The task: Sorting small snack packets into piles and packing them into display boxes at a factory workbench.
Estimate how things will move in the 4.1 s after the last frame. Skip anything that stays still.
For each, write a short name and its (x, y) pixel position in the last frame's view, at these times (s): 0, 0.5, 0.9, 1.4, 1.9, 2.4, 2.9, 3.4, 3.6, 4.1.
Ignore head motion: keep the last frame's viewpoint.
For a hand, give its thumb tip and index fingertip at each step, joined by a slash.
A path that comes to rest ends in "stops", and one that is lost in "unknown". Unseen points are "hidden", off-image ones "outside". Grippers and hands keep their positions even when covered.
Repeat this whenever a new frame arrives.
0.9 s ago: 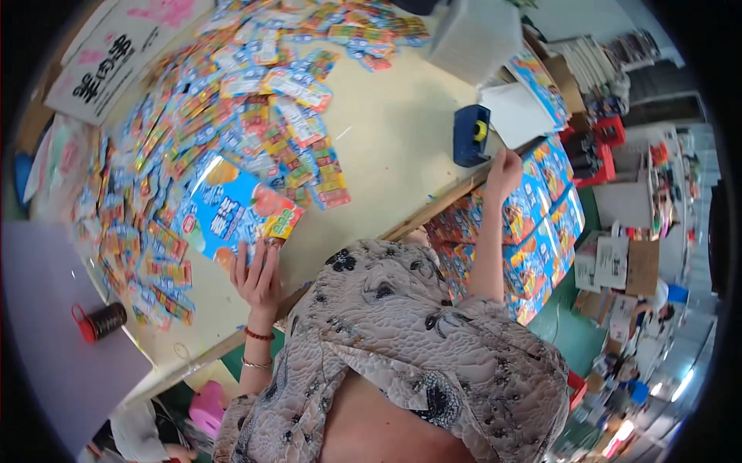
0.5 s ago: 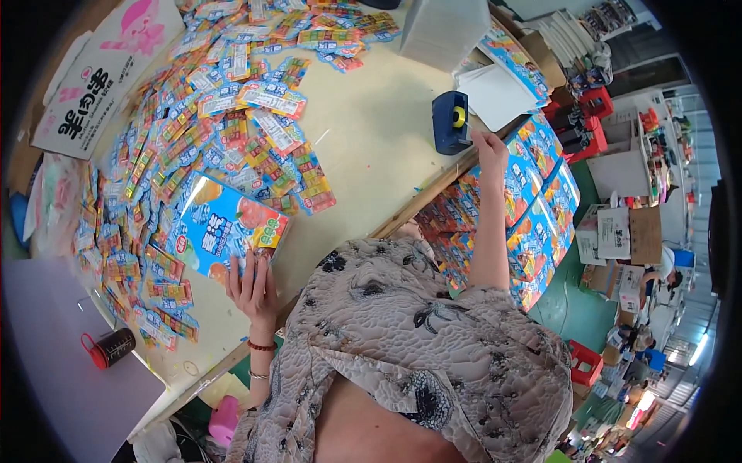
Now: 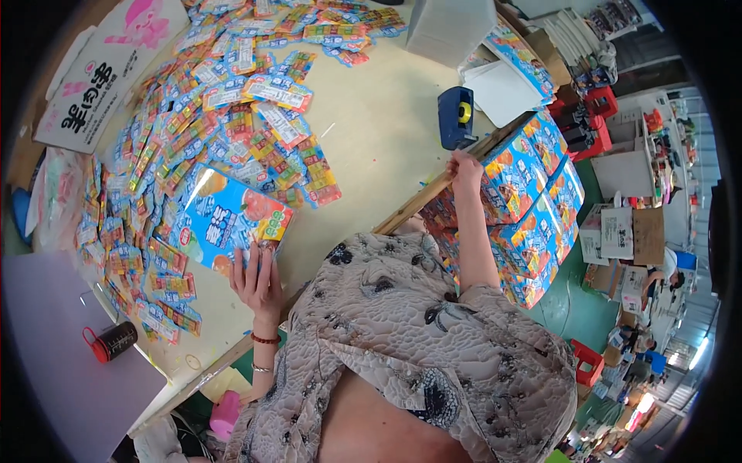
closed blue snack display box: (226, 222) (236, 211) (235, 215) (236, 218) (227, 232) (423, 142) (602, 245) (579, 232) (573, 236) (583, 215)
left hand: (270, 262)/(267, 250) (277, 261)/(262, 245) (278, 264)/(264, 241) (281, 255)/(262, 238) (231, 271)/(203, 265) (311, 237)/(287, 187) (292, 207)/(289, 179) (321, 200)/(319, 176) (324, 205)/(322, 183) (315, 218)/(313, 192)
right hand: (453, 147)/(451, 154) (284, 245)/(291, 252) (287, 254)/(292, 259) (300, 242)/(299, 249) (238, 201)/(243, 197) (482, 174)/(475, 157) (607, 267)/(607, 266) (589, 247)/(586, 245) (578, 251)/(569, 250) (597, 144)/(598, 139)

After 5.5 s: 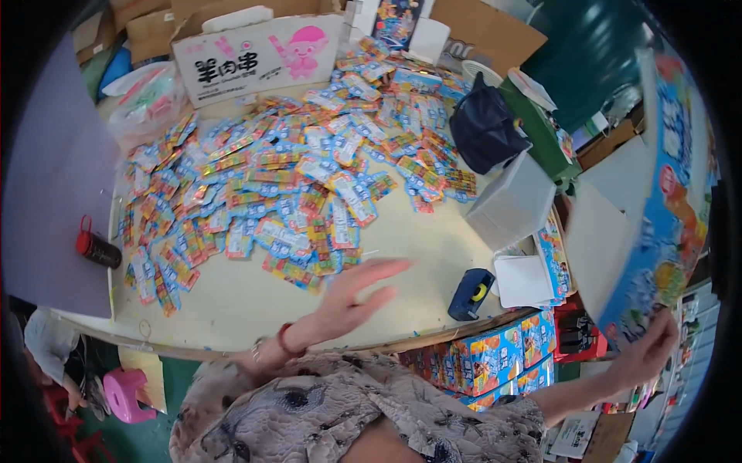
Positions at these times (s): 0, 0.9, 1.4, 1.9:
folding blue display box with white interior: (643, 208) (246, 272) (271, 278) (250, 262)
left hand: (389, 296)/(402, 261) (250, 307)/(249, 305) (231, 342)/(232, 339) (276, 325)/(274, 282)
right hand: (658, 310)/(658, 304) (285, 292)/(284, 276) (308, 236)/(307, 223) (314, 255)/(313, 239)

